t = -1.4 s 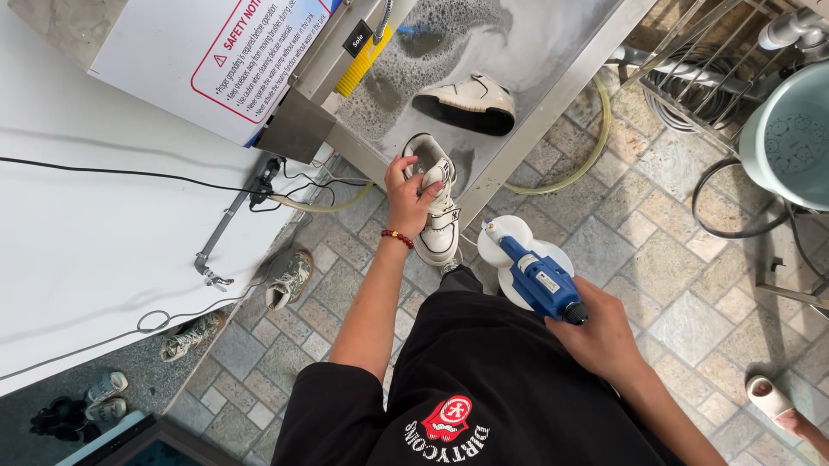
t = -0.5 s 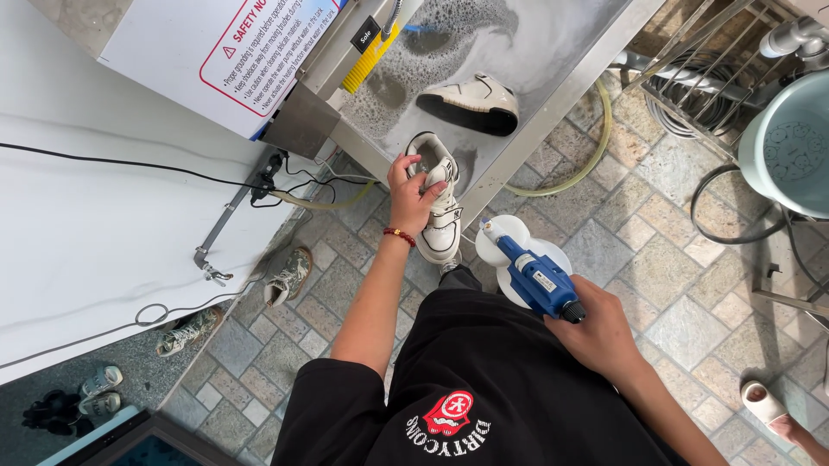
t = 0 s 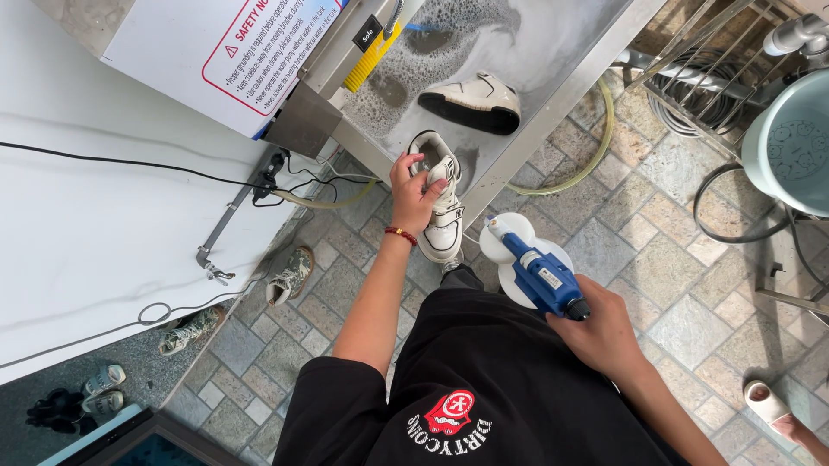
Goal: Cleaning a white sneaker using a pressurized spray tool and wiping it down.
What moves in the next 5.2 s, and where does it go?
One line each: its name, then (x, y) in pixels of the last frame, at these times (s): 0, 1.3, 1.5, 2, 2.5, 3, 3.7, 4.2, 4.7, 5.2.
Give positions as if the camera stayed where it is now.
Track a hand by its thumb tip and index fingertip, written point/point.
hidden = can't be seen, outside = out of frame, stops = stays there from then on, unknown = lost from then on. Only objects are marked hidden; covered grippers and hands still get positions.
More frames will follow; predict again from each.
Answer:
blue spray gun with white bottle: (535, 268) (541, 269) (549, 274) (550, 280) (553, 274) (551, 274) (547, 276) (546, 275) (546, 268) (564, 257)
left hand: (446, 184)/(436, 181) (435, 179)/(438, 179) (435, 177)/(432, 181) (437, 175)/(433, 180) (438, 176)/(433, 181) (438, 179)/(433, 172) (439, 179)/(434, 173) (440, 182)/(435, 174) (442, 182)/(435, 175) (430, 191)/(433, 180)
right hand: (550, 314)/(554, 289) (558, 314)/(562, 290) (565, 321)/(570, 294) (568, 329)/(574, 303) (570, 327)/(577, 301) (572, 323)/(576, 295) (569, 323)/(573, 294) (568, 323)/(572, 299) (567, 315)/(569, 290) (578, 304)/(579, 275)

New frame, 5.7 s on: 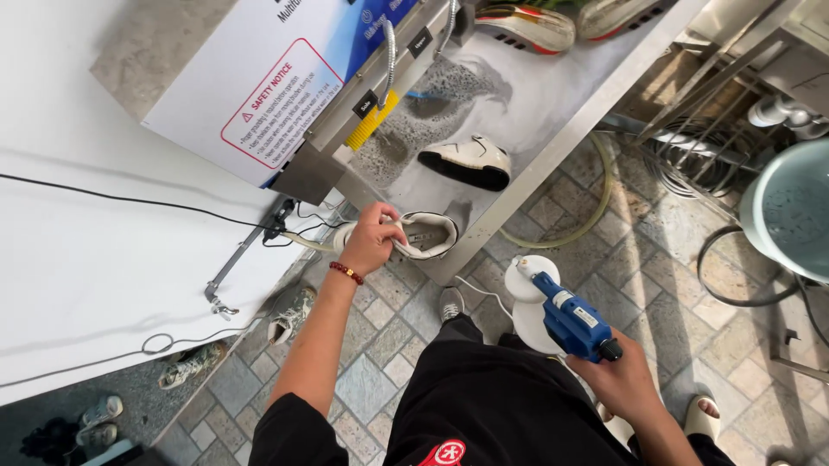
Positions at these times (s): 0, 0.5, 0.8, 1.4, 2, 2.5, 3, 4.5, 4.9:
blue spray gun with white bottle: (560, 312) (549, 310) (548, 310) (502, 305) (488, 303) (486, 306) (483, 303) (504, 310) (507, 292)
left hand: (389, 235)/(402, 240) (411, 225)/(392, 218) (399, 225)/(386, 225) (383, 223)/(377, 216) (388, 225)/(369, 233) (389, 227)/(370, 238) (391, 227)/(371, 239) (404, 220)/(393, 204) (399, 228)/(395, 214)
right hand: (568, 352)/(573, 332) (561, 357)/(565, 337) (556, 356)/(562, 333) (519, 347)/(519, 319) (509, 345)/(512, 322) (507, 347)/(508, 320) (507, 345)/(508, 319) (517, 355)/(519, 327) (514, 341)/(523, 327)

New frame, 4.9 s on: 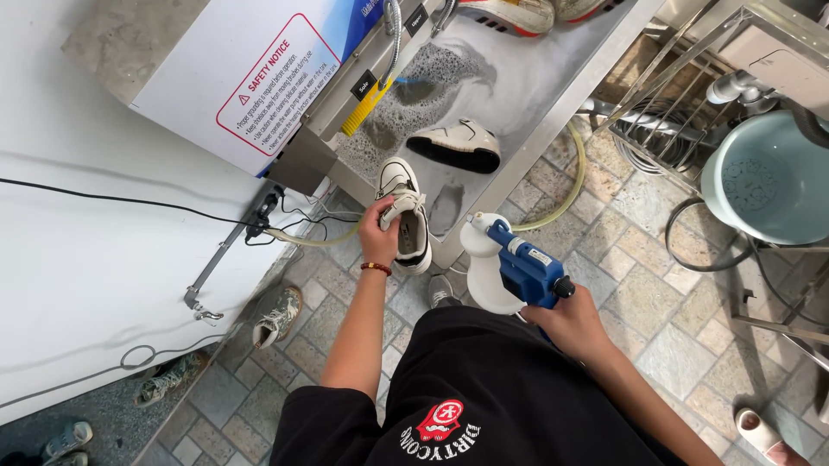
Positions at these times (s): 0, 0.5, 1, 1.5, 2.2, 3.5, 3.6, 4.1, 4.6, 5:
white sneaker with black trim: (405, 215) (382, 205) (375, 210) stops
blue spray gun with white bottle: (516, 265) (540, 264) (535, 246) (478, 211) (490, 196) (477, 211) stops
left hand: (398, 214)/(394, 200) (370, 198)/(364, 197) (386, 212)/(383, 219) (511, 249)/(494, 234) (514, 234)/(488, 222) (508, 239)/(480, 240) (504, 237)/(478, 238) (503, 248)/(480, 238) stops
right hand: (526, 312)/(533, 298) (541, 312)/(542, 295) (531, 288)/(535, 270) (482, 253)/(485, 231) (518, 220)/(539, 232) (494, 245)/(518, 247) (492, 245)/(518, 248) (501, 247)/(525, 251) (542, 247)/(540, 240) (497, 251)/(522, 246)

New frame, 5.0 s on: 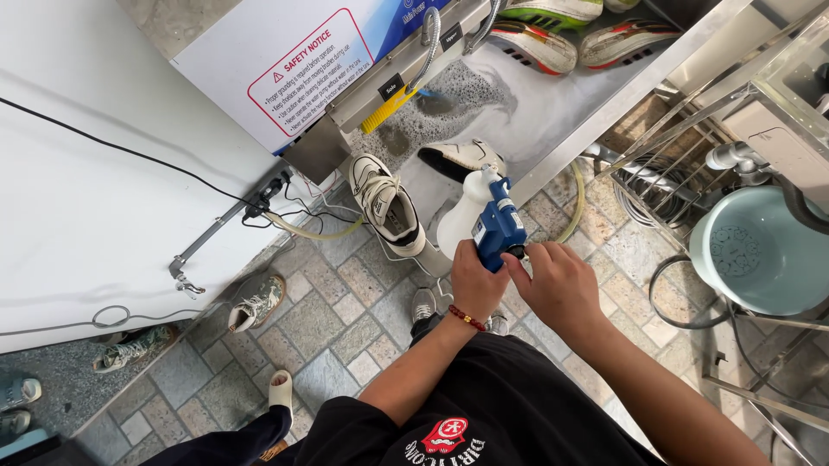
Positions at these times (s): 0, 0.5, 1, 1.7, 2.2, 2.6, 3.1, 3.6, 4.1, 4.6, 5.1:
blue spray gun with white bottle: (487, 219) (488, 218) (491, 220) (490, 223) (510, 235) (514, 276) (527, 282) (521, 293) (517, 291) (497, 280) (480, 280)
left hand: (509, 258)/(484, 249) (512, 256)/(484, 250) (508, 261)/(486, 248) (508, 261)/(486, 254) (527, 286)/(507, 254) (419, 268)/(413, 260) (373, 236)/(359, 222) (361, 177)/(357, 163) (370, 184)/(365, 189) (372, 194)/(366, 185) (392, 186)/(383, 187)
right hand: (506, 260)/(530, 258) (506, 262)/(532, 270) (522, 269)/(537, 263) (510, 272)/(532, 268) (498, 275)/(498, 267) (517, 317)/(517, 304) (523, 320)/(531, 310) (522, 333)/(530, 329) (513, 335)/(517, 324) (496, 326)/(499, 312) (483, 322)/(491, 310)

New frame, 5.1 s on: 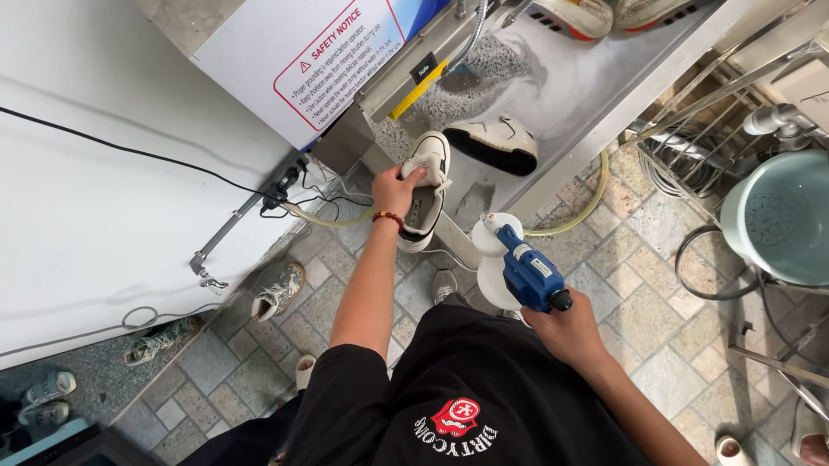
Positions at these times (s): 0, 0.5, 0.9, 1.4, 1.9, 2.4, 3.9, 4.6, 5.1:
white sneaker with black trim: (425, 189) (425, 190) (425, 191) (422, 191) (424, 191) (427, 184) (439, 199) stops
blue spray gun with white bottle: (521, 267) (512, 263) (504, 268) (501, 263) (515, 257) (539, 264) (532, 260) (526, 260) (520, 265)
left hand: (424, 170)/(413, 172) (427, 172)/(416, 173) (426, 174)/(417, 176) (426, 175)/(415, 177) (427, 174)/(416, 175) (412, 181)/(415, 170) (432, 172)/(419, 182) (429, 181)/(427, 184) (432, 182)/(431, 185)
right hand: (526, 310)/(534, 298) (520, 307)/(527, 293) (516, 308)/(519, 288) (513, 305)/(517, 283) (522, 300)/(531, 289) (542, 308)/(548, 293) (538, 307)/(547, 298) (536, 307)/(542, 288) (535, 306)/(538, 283)

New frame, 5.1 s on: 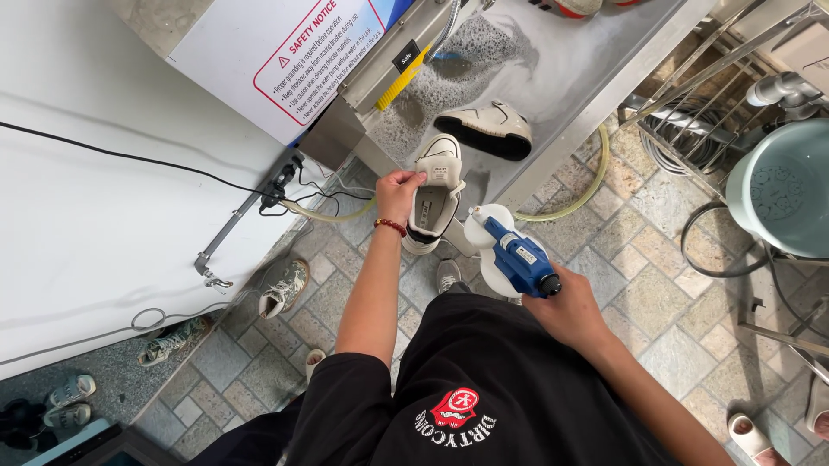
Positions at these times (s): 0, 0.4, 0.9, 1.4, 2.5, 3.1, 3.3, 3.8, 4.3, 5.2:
blue spray gun with white bottle: (512, 255) (509, 253) (507, 254) (509, 253) (513, 258) (512, 255) (518, 247) (516, 248) (522, 241) (514, 248)
left hand: (423, 174)/(422, 177) (424, 178)/(422, 181) (428, 181)/(423, 182) (427, 179)/(423, 182) (435, 184)/(428, 187) (432, 187)/(427, 191) (432, 191)/(427, 192) (431, 191)/(425, 194) (428, 193)/(422, 196) (431, 183)/(421, 180)
right hand: (527, 296)/(530, 272) (524, 295)/(527, 272) (522, 294)/(530, 269) (527, 292)/(530, 267) (533, 298)/(537, 268) (532, 295)/(535, 264) (535, 289)/(542, 266) (535, 289)/(539, 262) (538, 283)/(547, 264) (533, 288)/(538, 263)

